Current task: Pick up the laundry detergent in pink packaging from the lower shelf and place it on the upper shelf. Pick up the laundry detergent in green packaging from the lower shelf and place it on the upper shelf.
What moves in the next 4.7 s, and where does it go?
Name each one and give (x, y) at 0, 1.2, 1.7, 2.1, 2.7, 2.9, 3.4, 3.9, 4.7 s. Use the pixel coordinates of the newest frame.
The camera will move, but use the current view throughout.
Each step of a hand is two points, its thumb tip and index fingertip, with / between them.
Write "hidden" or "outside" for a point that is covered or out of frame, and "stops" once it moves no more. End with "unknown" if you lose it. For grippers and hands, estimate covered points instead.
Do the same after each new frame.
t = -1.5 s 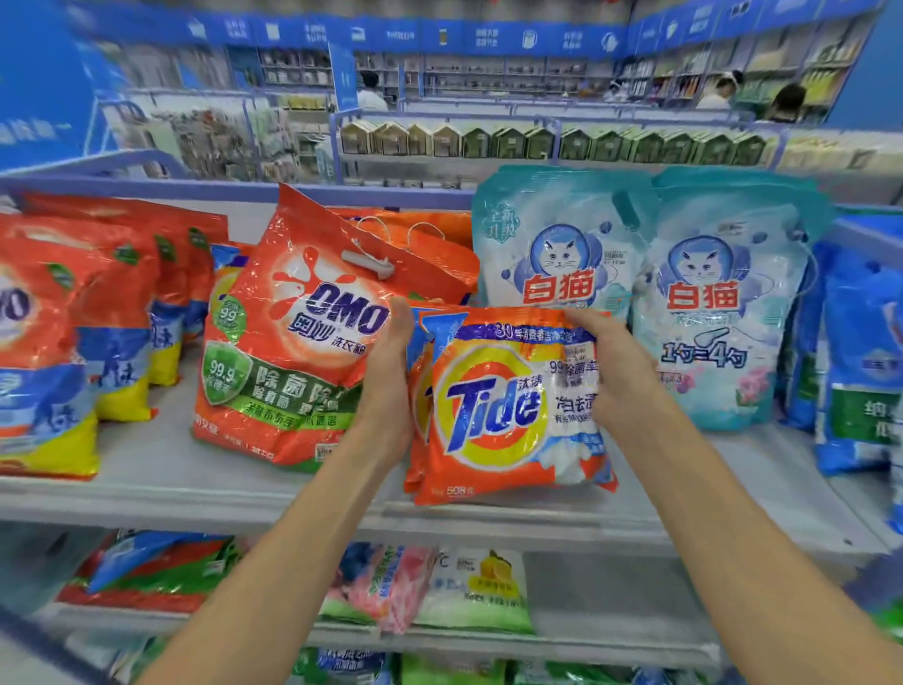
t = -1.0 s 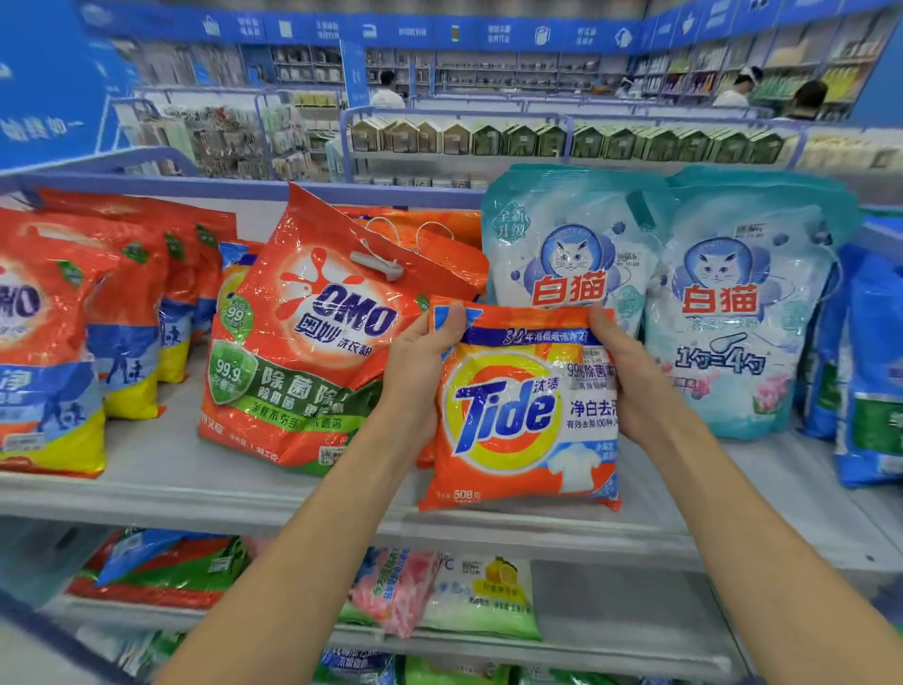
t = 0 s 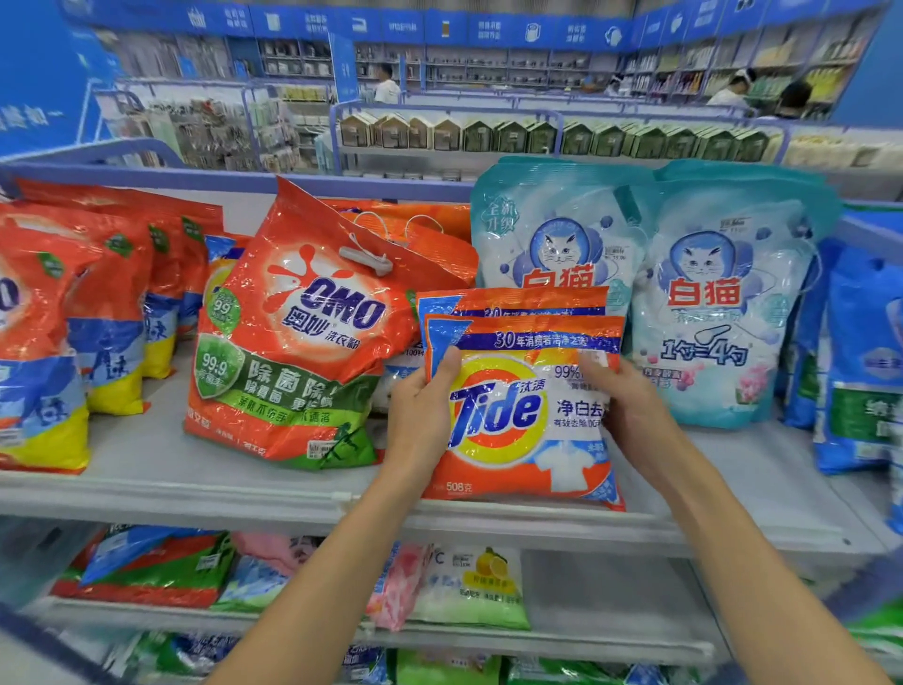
orange and green OMO detergent bag: (310, 336) (321, 331) (264, 350) (234, 347) (306, 313) (323, 311) (344, 308) (348, 317) (368, 323)
left hand: (459, 346)/(475, 370) (221, 324)/(220, 325) (125, 298)/(174, 309) (67, 287)/(116, 301) (145, 202)/(155, 208) (155, 196)/(167, 198) (175, 221)/(221, 242) (227, 337)/(230, 327) (65, 598)/(71, 534)
right hand: (572, 360)/(560, 348) (304, 361)/(329, 362) (279, 340)/(279, 321) (208, 360)/(241, 331) (267, 287)/(315, 316) (335, 254)/(337, 280) (351, 234)/(351, 237) (313, 326)/(329, 320) (208, 598)/(228, 532)

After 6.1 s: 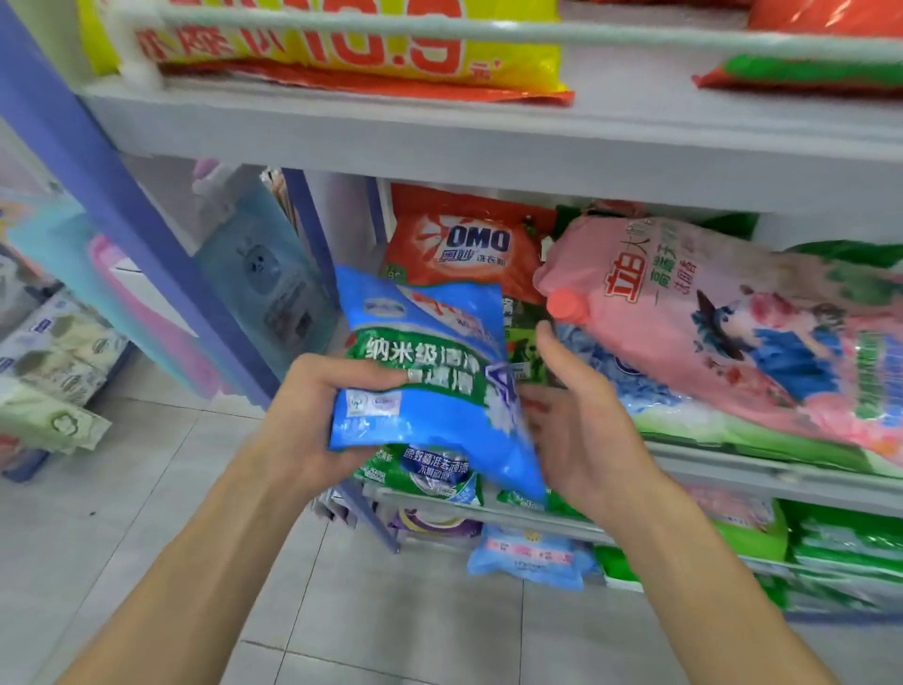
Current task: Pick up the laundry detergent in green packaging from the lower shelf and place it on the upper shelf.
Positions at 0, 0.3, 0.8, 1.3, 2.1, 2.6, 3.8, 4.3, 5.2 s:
blue Diao detergent bag: (435, 379) (473, 452) outside hidden hidden hidden hidden hidden hidden
left hand: (413, 398)/(422, 373) (429, 531)/(452, 441) outside unknown
right hand: (521, 339)/(483, 366) (516, 431)/(514, 404) unknown

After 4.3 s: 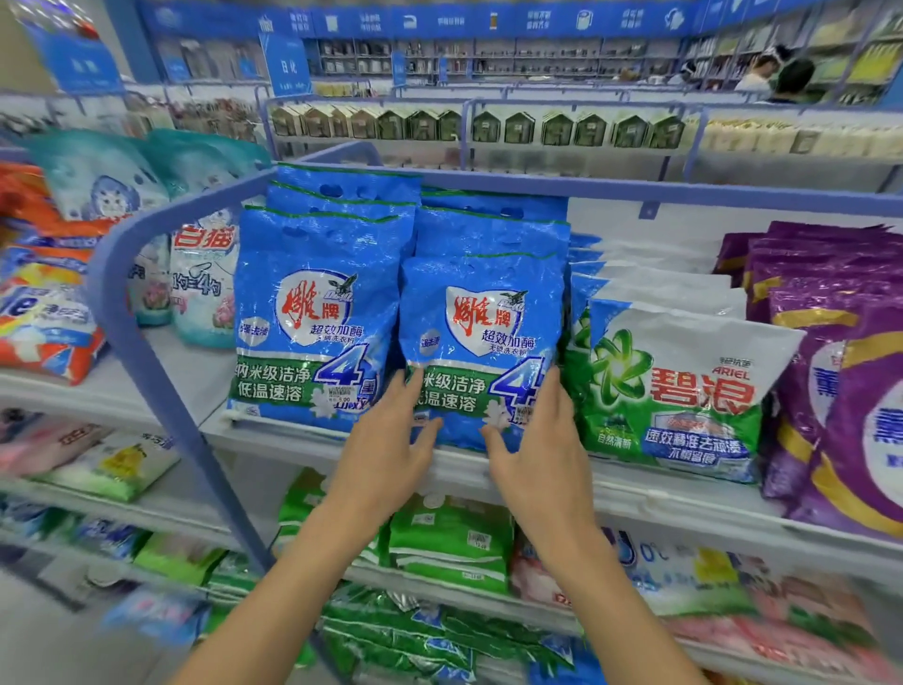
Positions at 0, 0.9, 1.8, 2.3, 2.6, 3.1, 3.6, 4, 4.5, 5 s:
pink detergent pouch with spout: (49, 445) (49, 445) (49, 445) (49, 445) (49, 445) (41, 413) (55, 415) (39, 419) outside outside
left hand: (446, 418)/(421, 355) outside outside outside outside outside outside outside outside outside
right hand: (486, 416)/(555, 360) outside outside outside outside (12, 430)/(46, 445) (68, 434)/(77, 422) (64, 440)/(80, 437) outside outside

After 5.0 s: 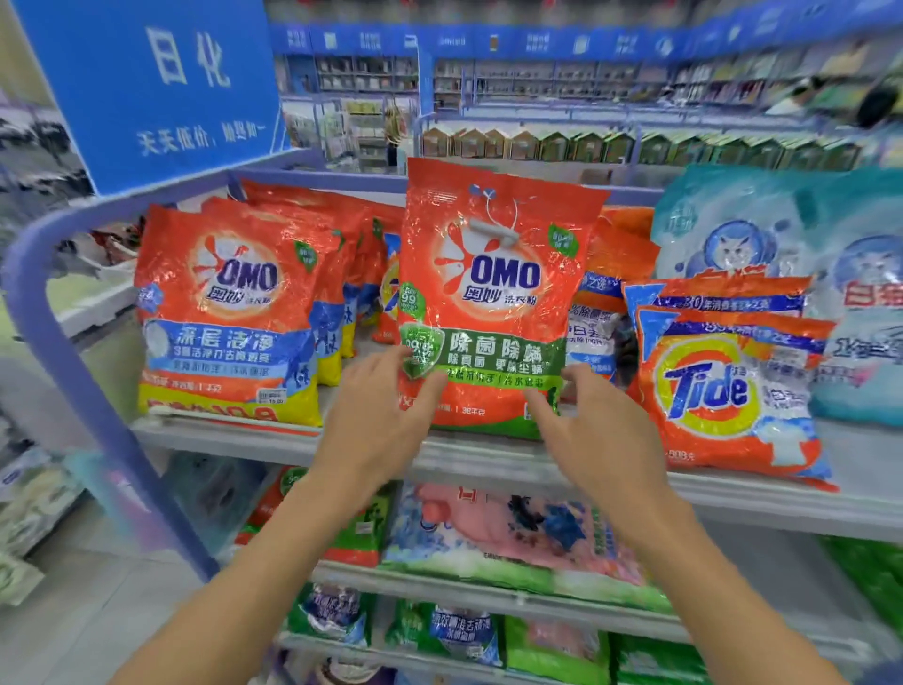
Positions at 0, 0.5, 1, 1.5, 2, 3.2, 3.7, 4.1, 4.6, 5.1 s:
orange and green OMO detergent bag: (488, 297) (489, 299) (467, 308) (369, 436) (223, 608) (331, 484) (334, 463) (328, 460) (322, 497) (322, 497)
left hand: (442, 370)/(413, 352) (448, 350)/(423, 343) (401, 373)/(384, 363) (262, 498)/(304, 499) (84, 663)/(146, 661) (284, 476)/(295, 497) (284, 460)/(283, 487) (273, 457)/(275, 459) (286, 540)/(270, 491) (277, 585)/(292, 524)
right hand: (529, 385)/(559, 383) (500, 376)/(534, 354) (523, 371)/(530, 364) (437, 496)/(424, 461) outside/(271, 634) (354, 490)/(357, 485) (354, 477)/(365, 495) (357, 480)/(363, 496) (324, 534)/(364, 509) (318, 578)/(361, 539)

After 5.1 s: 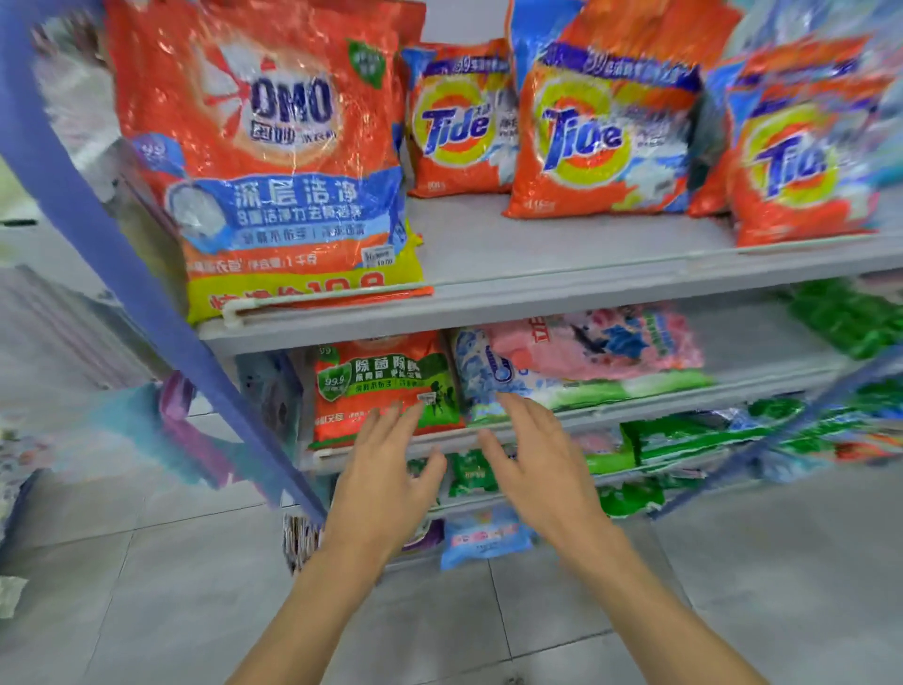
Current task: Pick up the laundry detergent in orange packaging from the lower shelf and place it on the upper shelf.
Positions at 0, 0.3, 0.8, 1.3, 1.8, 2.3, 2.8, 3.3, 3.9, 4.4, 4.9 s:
small orange Tide detergent bag: (807, 162) (807, 162) (807, 162) (807, 162) (805, 167) (803, 170) (803, 166) (809, 142) (568, 177) (496, 184) (499, 195)
small orange Tide detergent bag: (790, 64) (790, 64) (790, 64) (790, 64) (790, 64) (811, 61) (824, 53) (852, 7) (580, 32) (494, 38) (505, 58)
left hand: (440, 448)/(419, 396) (514, 419)/(486, 361) (766, 324)/(720, 265) (808, 197)/(761, 163) (804, 120)/(774, 118) (772, 114)/(760, 120) (832, 208)/(764, 124) (808, 165)/(739, 108) (522, 136)/(479, 132) (443, 138)/(429, 119) (463, 160)/(413, 120)
right hand: (484, 427)/(499, 387) (601, 412)/(616, 373) (865, 329)/(855, 295) (898, 194)/(896, 171) (838, 154)/(846, 143) (877, 107)/(848, 122) (860, 120)/(829, 115) (870, 171)/(845, 103) (619, 174)/(608, 141) (525, 194)/(525, 150) (600, 146)/(606, 125)

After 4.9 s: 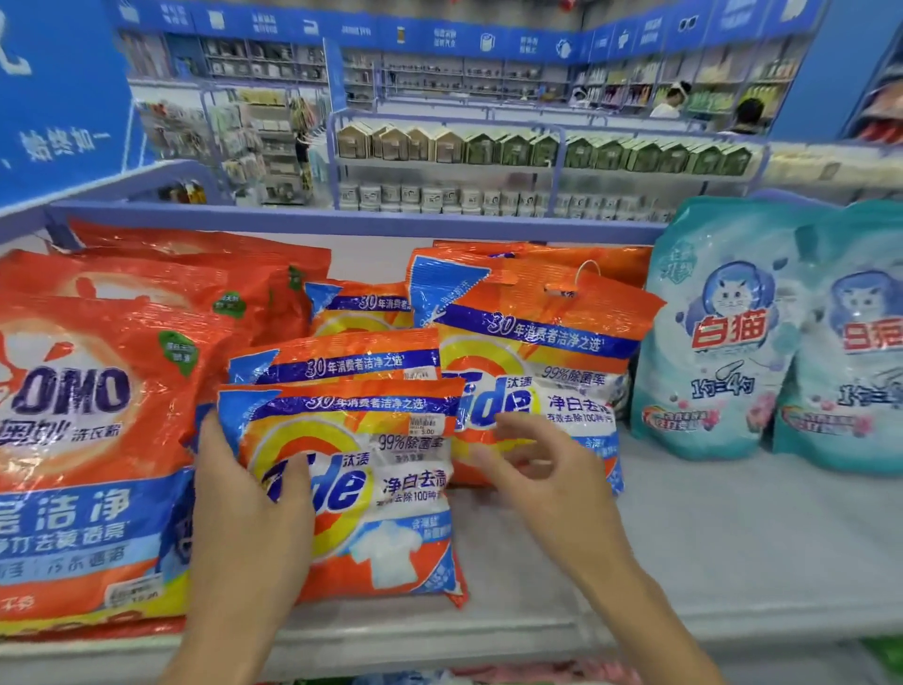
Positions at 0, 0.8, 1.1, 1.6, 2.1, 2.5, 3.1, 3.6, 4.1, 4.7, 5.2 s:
small orange Tide detergent bag: (346, 491) (331, 494) (331, 494) (331, 494) (355, 493) (351, 487) (367, 426) (369, 441) (369, 420) stops
small orange Tide detergent bag: (339, 364) (375, 360) (375, 360) (375, 360) (375, 360) (341, 370) (349, 317) (344, 329) (337, 314) stops
large orange Tide detergent bag: (533, 379) (525, 378) (573, 369) (568, 378) stops
left hand: (299, 452)/(244, 403) (441, 283)/(404, 276) (466, 279)/(471, 281) (466, 321)/(435, 292) (352, 444)/(248, 379) (343, 520)/(276, 459) (358, 429)/(306, 368) (361, 504)/(295, 389) (359, 498)/(262, 373) (273, 327)/(284, 331) (340, 396)/(284, 375)
right hand: (470, 451)/(487, 418) (609, 334)/(605, 360) (658, 305)/(644, 317) (666, 306)/(666, 316) (444, 466)/(461, 441) (376, 538)/(409, 447) (400, 414)/(420, 376) (413, 371)/(452, 356) (431, 318)/(437, 326) (392, 491)/(441, 422) (394, 488)/(439, 406)

